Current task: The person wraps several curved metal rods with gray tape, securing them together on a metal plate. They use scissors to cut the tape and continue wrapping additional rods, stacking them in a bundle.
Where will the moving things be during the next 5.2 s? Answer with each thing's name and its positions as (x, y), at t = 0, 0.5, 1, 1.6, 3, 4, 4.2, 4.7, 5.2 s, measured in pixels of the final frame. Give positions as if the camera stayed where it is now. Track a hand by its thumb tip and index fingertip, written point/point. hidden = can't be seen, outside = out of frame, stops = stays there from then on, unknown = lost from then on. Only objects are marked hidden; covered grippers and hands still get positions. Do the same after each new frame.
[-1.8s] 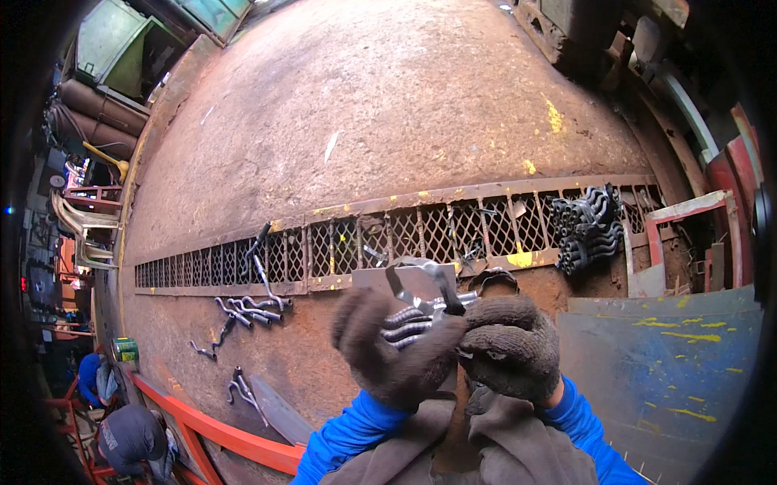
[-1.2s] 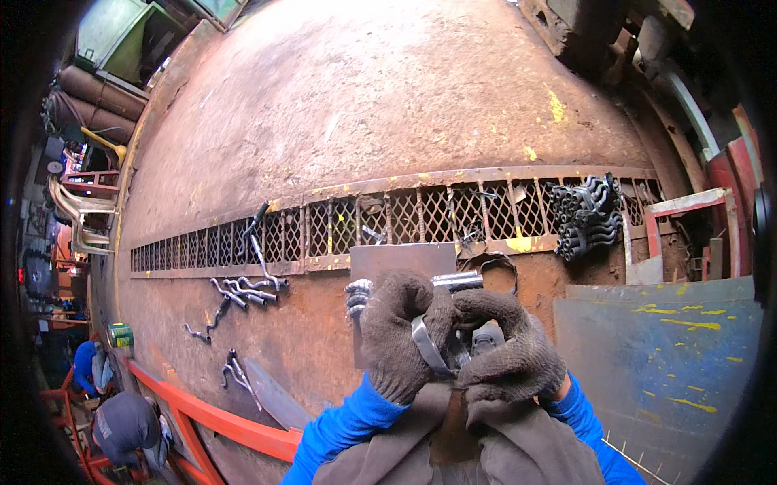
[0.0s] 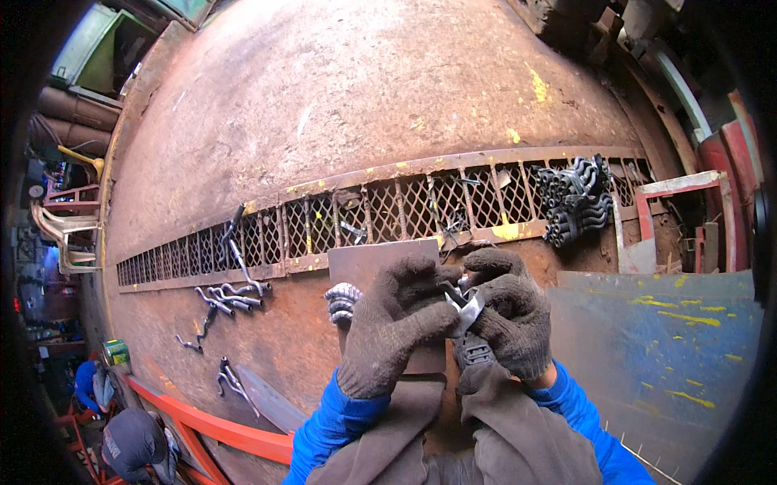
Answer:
gray tape strip: (466, 312) (449, 308) (463, 300) (453, 312) (453, 300) (467, 321) (465, 324) (494, 313) (467, 322)
left hand: (447, 301)/(441, 269) (424, 305)/(412, 280) (426, 303)/(423, 292) (415, 287)/(413, 275) (427, 282)/(419, 255) (457, 320)/(447, 287) (452, 317)/(438, 288) (460, 342)/(446, 307) (439, 319)/(411, 279)
right hand: (464, 319)/(474, 298) (448, 332)/(467, 279) (494, 317)/(492, 265) (473, 321)/(479, 293) (466, 331)/(470, 312) (476, 331)/(474, 307) (499, 312)/(482, 295) (494, 311)/(492, 293) (496, 302)/(489, 302)

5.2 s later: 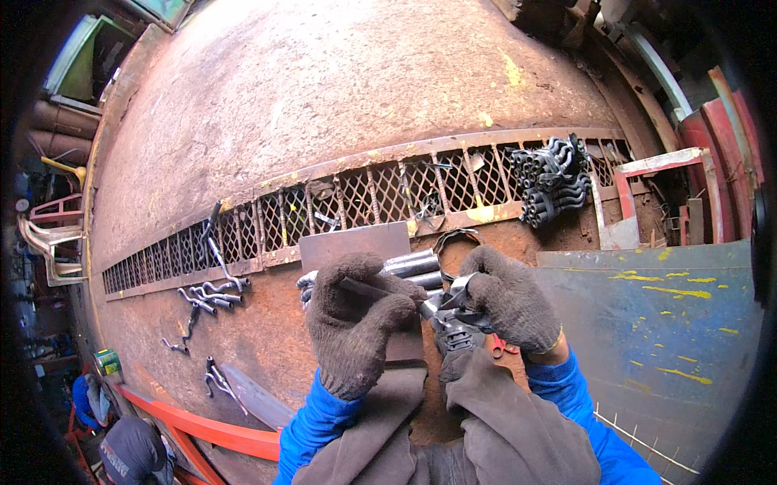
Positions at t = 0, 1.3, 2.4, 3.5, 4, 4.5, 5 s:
gray tape strip: (437, 303) (418, 317) (427, 283) (428, 317) (427, 310) (423, 305) (432, 308)
left hand: (407, 301)/(374, 260) (363, 270)/(312, 233) (406, 281)/(422, 275) (410, 303)/(418, 288) (406, 299)/(409, 279) (411, 297)/(420, 272) (420, 297)/(427, 272)
right hand: (467, 282)/(461, 283) (456, 325)/(449, 286) (454, 305)/(457, 287) (487, 307)/(504, 251) (454, 335)/(459, 318) (454, 326)/(461, 307) (454, 321)/(458, 290)

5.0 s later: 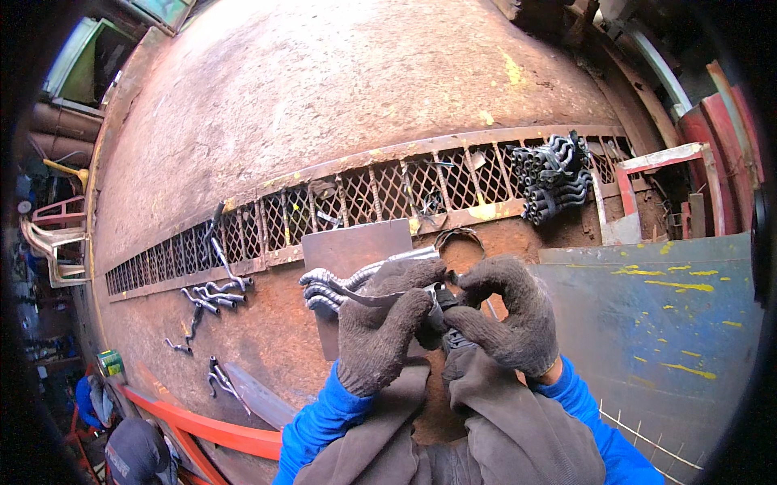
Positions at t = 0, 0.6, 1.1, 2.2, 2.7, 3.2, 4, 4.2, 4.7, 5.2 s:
gray tape strip: (433, 303) (426, 301) (424, 305) (425, 298) (412, 290) (433, 295) (422, 305) (424, 301) (411, 313) (403, 320)
left hand: (421, 292)/(429, 267) (408, 283)/(421, 267) (410, 283)/(414, 261) (401, 285)/(410, 278) (373, 276)/(384, 265) (417, 293)/(422, 279) (436, 305)/(442, 298) (427, 298)/(428, 300) (380, 294)/(384, 281) (332, 295)/(347, 284)
right hand: (456, 316)/(460, 284) (450, 314)/(436, 292) (438, 324)/(441, 319) (428, 330)/(439, 303) (432, 329)/(441, 313) (444, 311)/(449, 281) (458, 296)/(453, 291) (438, 336)/(447, 307) (437, 345)/(445, 337) (442, 362)/(439, 354)

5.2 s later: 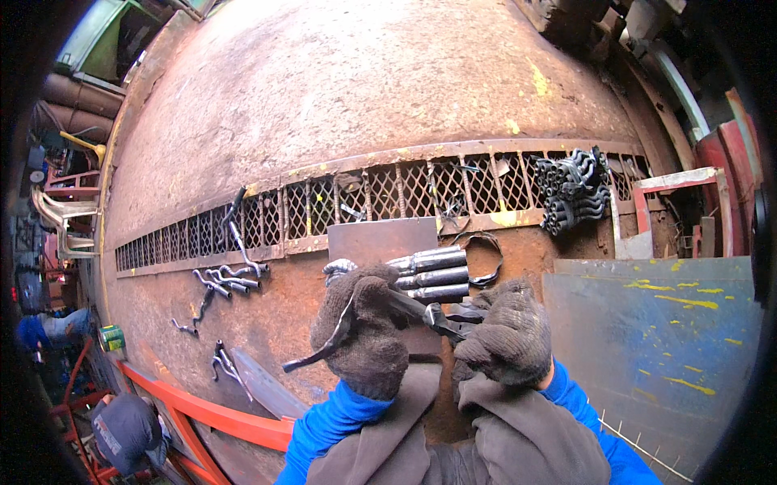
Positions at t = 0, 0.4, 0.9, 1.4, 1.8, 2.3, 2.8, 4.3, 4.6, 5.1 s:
gray tape strip: (430, 314) (465, 278) (468, 284) (455, 304) (463, 316) (503, 290) (492, 291) (464, 272) (467, 270) (466, 281)
left hand: (365, 283)/(379, 274) (451, 297)/(455, 260) (463, 299)/(461, 293) (471, 317)/(473, 301) (472, 325)/(476, 303) (474, 317)/(475, 298) (488, 330)/(477, 286) (468, 300)/(466, 287) (472, 301)/(471, 297) (469, 311)/(469, 283)
right hand: (462, 359)/(461, 350) (484, 322)/(484, 324) (501, 295)/(497, 307) (503, 293)/(500, 304) (488, 317)/(483, 290) (505, 282)/(500, 283) (490, 295)/(493, 287) (481, 289)/(478, 299) (484, 299)/(479, 306) (485, 298)/(488, 313)

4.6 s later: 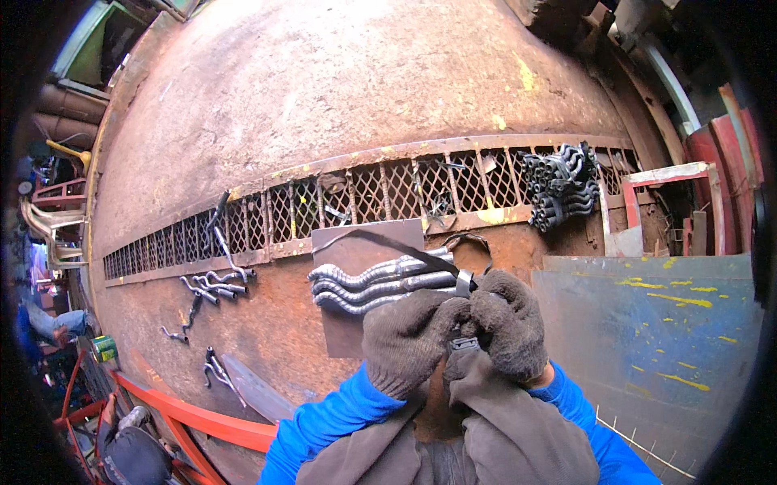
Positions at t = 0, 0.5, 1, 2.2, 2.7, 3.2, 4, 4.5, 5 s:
gray tape strip: (454, 274) (454, 285) (450, 303) (435, 345) (444, 340) (438, 327) (444, 327) (434, 325) (444, 322)
left hand: (460, 306)/(459, 301) (458, 315)/(457, 287) (453, 306)/(462, 291) (468, 344)/(460, 326) (471, 336)/(460, 324) (463, 308)/(459, 301) (450, 310)/(451, 283) (441, 323)/(442, 293) (449, 301)/(447, 283)
right hand: (473, 303)/(467, 309) (473, 303)/(477, 317) (463, 317)/(474, 324) (461, 320)/(463, 325) (483, 322)/(483, 313) (475, 315)/(476, 303) (457, 319)/(460, 317) (458, 329)/(449, 319) (445, 343)/(446, 297)

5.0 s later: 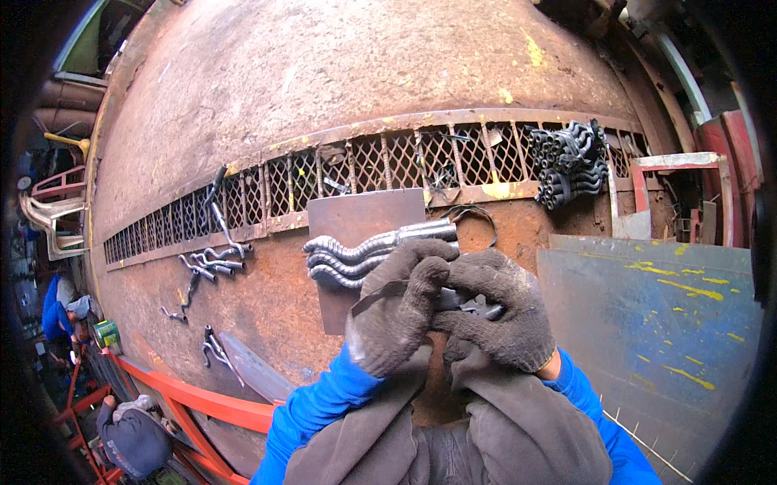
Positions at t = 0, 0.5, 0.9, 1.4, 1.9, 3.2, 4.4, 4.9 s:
gray tape strip: (444, 298) (453, 297) (448, 293) (450, 288) (434, 287) (440, 256) (482, 271) (456, 300)
left hand: (450, 276)/(448, 256) (446, 274)/(450, 273) (433, 264)/(435, 272) (475, 301)/(465, 272) (468, 298)/(455, 266) (455, 263)/(449, 235) (467, 272)/(480, 252) (487, 320)/(481, 279)
right hand: (445, 321)/(446, 271) (464, 312)/(468, 278) (464, 321)/(469, 295) (468, 308)/(482, 266) (466, 308)/(468, 284) (464, 319)/(484, 282) (490, 282)/(540, 235) (487, 287)/(492, 275)

